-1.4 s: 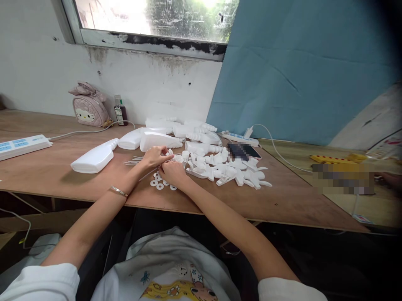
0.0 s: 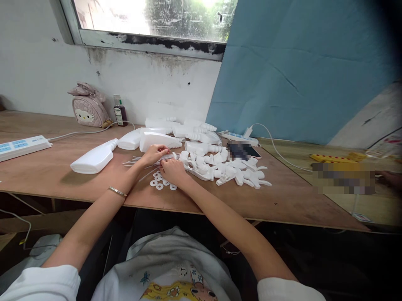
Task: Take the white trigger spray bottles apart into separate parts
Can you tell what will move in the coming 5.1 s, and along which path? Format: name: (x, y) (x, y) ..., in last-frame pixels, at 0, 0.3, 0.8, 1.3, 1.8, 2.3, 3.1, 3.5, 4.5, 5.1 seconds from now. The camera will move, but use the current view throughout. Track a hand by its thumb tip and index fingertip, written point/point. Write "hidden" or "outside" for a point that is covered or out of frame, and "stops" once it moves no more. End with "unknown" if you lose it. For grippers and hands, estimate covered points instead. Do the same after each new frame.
white trigger spray head: hidden hidden (198, 171) (191, 180) (179, 198) (175, 201) (173, 197) (171, 197) stops
small white ring washer: hidden hidden hidden (162, 202) (172, 194) (176, 200) (174, 196) (174, 194) stops
left hand: (169, 150)/(170, 153) (167, 144)/(169, 145) (158, 188)/(162, 184) (157, 211)/(164, 207) (170, 196)/(169, 197) (177, 205)/(170, 209) (172, 204)/(172, 194) (169, 204)/(172, 199) stops
right hand: (161, 167)/(163, 167) (169, 159)/(170, 157) (202, 176)/(202, 166) (197, 185)/(195, 175) (179, 202)/(175, 194) (176, 205)/(174, 196) (179, 203)/(176, 193) (178, 206)/(173, 193) (174, 203)/(172, 199) (175, 202)/(172, 198)

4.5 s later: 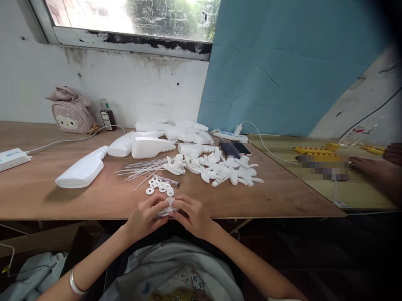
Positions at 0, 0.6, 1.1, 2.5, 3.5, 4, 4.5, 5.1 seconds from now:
left hand: (166, 214)/(171, 206) (167, 214)/(171, 206) (169, 213)/(171, 206) (170, 214)/(171, 205) (169, 211)/(170, 204) (140, 182)/(144, 175) (130, 174)/(130, 177) (162, 195)/(156, 193)
right hand: (172, 214)/(170, 209) (173, 213)/(170, 208) (173, 212)/(171, 209) (173, 215)/(174, 199) (172, 212)/(173, 198) (173, 210)/(174, 198) (173, 212)/(173, 200) (173, 214)/(172, 202)

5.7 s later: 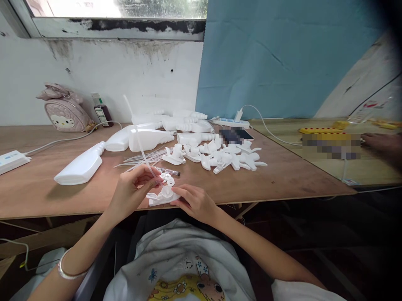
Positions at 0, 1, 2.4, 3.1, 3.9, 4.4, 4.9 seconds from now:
white trigger spray head: (163, 196) (167, 195) (167, 196) (168, 196) (167, 195) (169, 192) (178, 189)
thin translucent dip tube: (138, 140) (187, 136) (189, 147) (181, 138) (202, 144) (185, 138) (254, 220)
left hand: (161, 181)/(159, 178) (171, 182)/(171, 177) (171, 186)/(167, 186) (172, 185)/(168, 185) (172, 187)/(166, 189) (173, 200)/(172, 187) (174, 194)/(177, 185)
right hand: (174, 202)/(171, 191) (174, 202)/(171, 191) (173, 200)/(172, 193) (173, 201)/(171, 192) (174, 201)/(172, 193) (176, 197)/(178, 182) (179, 194)/(178, 184)

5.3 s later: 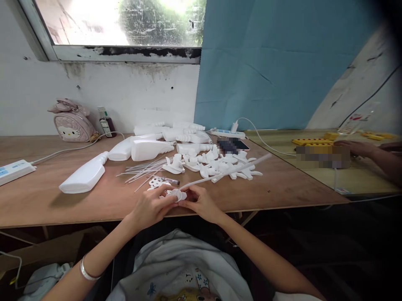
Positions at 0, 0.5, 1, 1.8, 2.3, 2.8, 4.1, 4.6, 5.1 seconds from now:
white trigger spray head: (177, 196) (176, 195) (175, 194) (184, 194) (186, 191) (218, 172) (239, 174) (213, 184) (214, 179)
thin translucent dip tube: (225, 173) (196, 152) (191, 153) (168, 134) (134, 166) (173, 161) (186, 172) (152, 170) (166, 167)
white plastic bottle with finger grips: (85, 175) (85, 175) (85, 175) (85, 175) (62, 166) (29, 153) (109, 169) (156, 181) (146, 175)
left hand: (174, 203)/(179, 199) (173, 202)/(176, 197) (173, 199)/(179, 195) (136, 175)/(128, 163) unknown
right hand: (178, 204)/(177, 194) (178, 203)/(178, 194) (178, 202)/(178, 193) (183, 200)/(181, 193) (184, 193)/(183, 190) (214, 170)/(212, 165) (227, 176)/(229, 168) (202, 187)/(205, 178) (205, 183)/(209, 174)

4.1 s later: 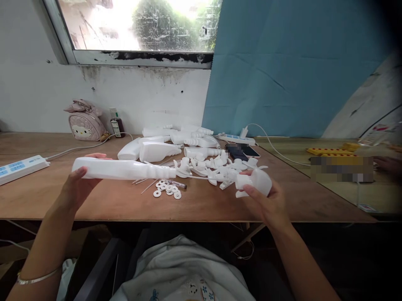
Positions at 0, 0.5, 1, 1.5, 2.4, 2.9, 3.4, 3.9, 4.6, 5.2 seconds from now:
white trigger spray head: (253, 183) (224, 191) (225, 186) (239, 180) (221, 195) (214, 195) (215, 194) (218, 193) (218, 197) (218, 198)
thin translucent dip tube: (196, 176) (161, 173) (175, 170) (186, 161) hidden hidden hidden hidden hidden hidden
white plastic bottle with finger grips: (119, 169) (165, 184) (155, 177) (96, 160) (162, 184) (161, 186) (161, 189) (167, 179) (161, 180) (162, 178)
left hand: (91, 165)/(106, 157) (134, 174)/(144, 172) (123, 170)/(133, 168) (64, 162)/(79, 157) (130, 177)/(138, 169) (135, 180)/(143, 169) (134, 181)/(143, 170) (141, 181)/(141, 166) (126, 176)/(121, 179) (136, 184)/(132, 167)
right hand: (240, 184)/(241, 175) (212, 194)/(215, 184) (215, 190)/(219, 180) (229, 182)/(233, 174) (209, 197)/(210, 188) (202, 200)/(204, 189) (203, 199)/(205, 190) (207, 194)/(209, 188) (204, 201)/(208, 190) (204, 201)/(208, 190)

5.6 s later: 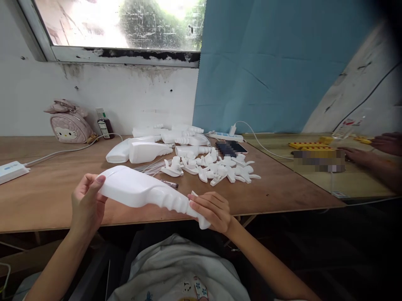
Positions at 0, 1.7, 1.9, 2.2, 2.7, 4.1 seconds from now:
white trigger spray head: (199, 213) (208, 210) (221, 201) (226, 194) (230, 202) (250, 180)
white plastic bottle with finger grips: (139, 189) (132, 199) (147, 191) (156, 197) (154, 200) (188, 206)
left hand: (105, 175)/(98, 185) (92, 204)/(83, 206) (118, 190)/(115, 183) (130, 202)/(130, 188) (132, 207)/(130, 191) (170, 232)/(158, 192)
right hand: (194, 212)/(188, 207) (193, 186)/(185, 194) (209, 177)/(197, 184) (214, 182)/(211, 187) (219, 182)/(215, 193) (232, 176)/(222, 171)

